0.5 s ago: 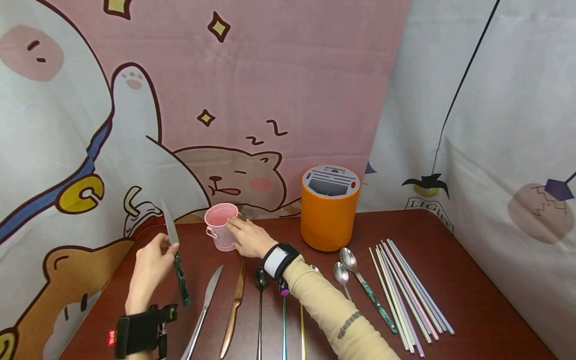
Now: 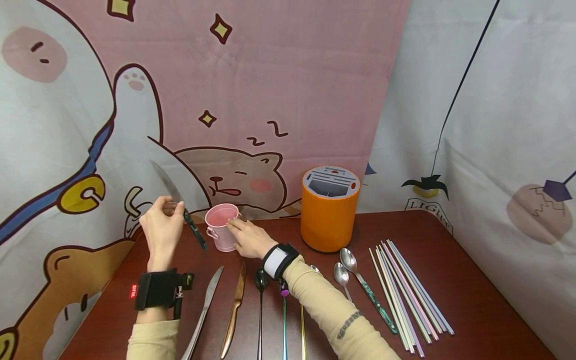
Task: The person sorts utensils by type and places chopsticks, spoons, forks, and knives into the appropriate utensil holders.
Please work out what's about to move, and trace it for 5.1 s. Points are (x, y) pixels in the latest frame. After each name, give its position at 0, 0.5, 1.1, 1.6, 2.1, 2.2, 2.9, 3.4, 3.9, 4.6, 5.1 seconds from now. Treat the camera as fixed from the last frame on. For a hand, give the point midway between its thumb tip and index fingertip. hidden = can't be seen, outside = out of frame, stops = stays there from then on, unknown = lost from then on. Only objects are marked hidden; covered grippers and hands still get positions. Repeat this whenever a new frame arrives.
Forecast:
knife with green marbled handle: (181, 206) (183, 190) (199, 205) (201, 209) stops
left hand: (173, 202) (180, 191) (193, 204) (195, 211) (198, 215) (198, 215) (196, 218) (193, 219) (195, 228) (199, 281) (206, 304)

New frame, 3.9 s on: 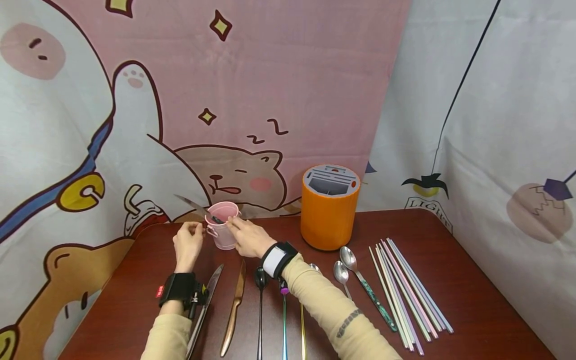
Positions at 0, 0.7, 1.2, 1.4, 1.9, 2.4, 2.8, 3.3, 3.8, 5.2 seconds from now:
silver table knife: (205, 307) (205, 307) (205, 307) (205, 307) (205, 306) (205, 306) (202, 300) (200, 274) (192, 241) (188, 199)
left hand: (195, 226) (199, 279) (206, 302) (207, 306) (205, 306) (204, 307) (200, 297) (195, 273) (187, 241) (183, 197)

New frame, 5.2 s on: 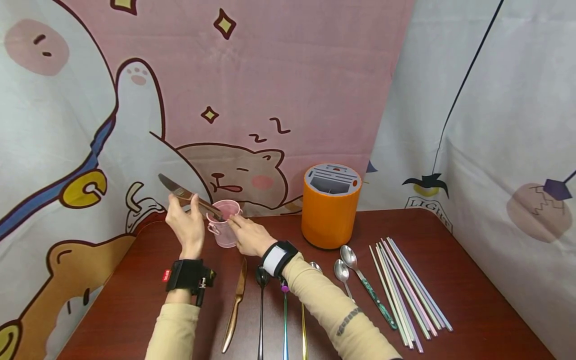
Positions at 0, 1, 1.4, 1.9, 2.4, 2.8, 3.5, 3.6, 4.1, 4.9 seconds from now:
silver table knife: (191, 197) (203, 209) (206, 213) stops
left hand: (186, 195) (198, 210) (202, 213) (203, 213) (201, 213) (199, 216) (205, 230) (208, 233) (221, 254) (236, 292)

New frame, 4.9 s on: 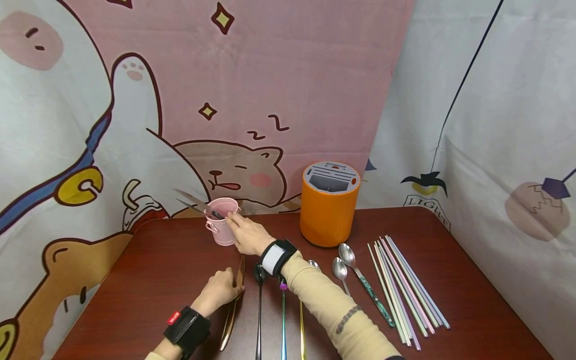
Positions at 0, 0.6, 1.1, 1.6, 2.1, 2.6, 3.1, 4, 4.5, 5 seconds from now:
rose-gold table knife: (235, 299) (235, 299) (233, 298) (228, 295) (224, 289) (212, 252) (204, 205) (206, 203) (210, 207) (216, 207)
left hand: (234, 290) (234, 300) (234, 300) (226, 296) (219, 290) (207, 250) (197, 206) (203, 205) (208, 210) (212, 209)

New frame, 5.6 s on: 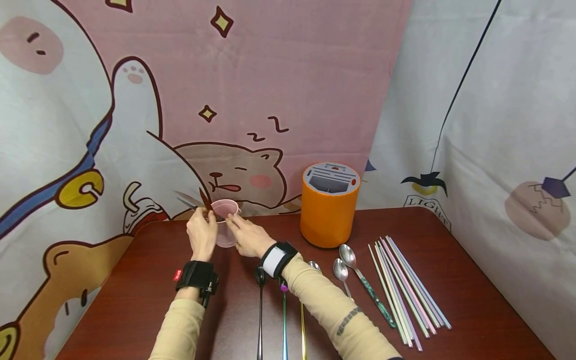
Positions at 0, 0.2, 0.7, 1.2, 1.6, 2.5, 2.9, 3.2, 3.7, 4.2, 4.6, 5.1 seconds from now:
black long-handled spoon: (260, 307) (260, 307) (260, 307) (260, 307) (260, 307) (260, 307) (260, 307) (262, 308) (275, 296) (316, 257) (346, 219) (377, 169)
left hand: (205, 212) (203, 213) (198, 217) (201, 211) (243, 190) (310, 192) (312, 192) stops

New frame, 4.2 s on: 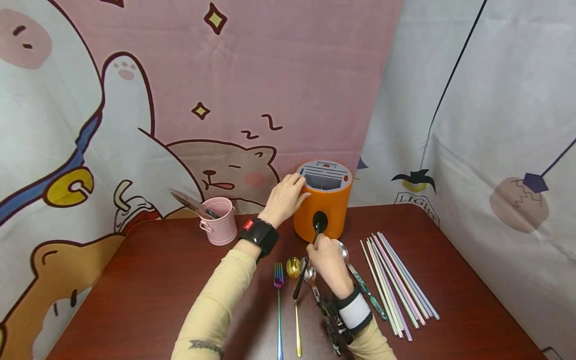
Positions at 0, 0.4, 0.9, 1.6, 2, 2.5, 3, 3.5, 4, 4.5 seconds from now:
black long-handled spoon: (310, 253) (339, 215) (369, 166) (349, 179) (344, 184) stops
right hand: (313, 251) (343, 212) (368, 163) (349, 173) (344, 176) (346, 175) (351, 180) (319, 231) (279, 297) (276, 312)

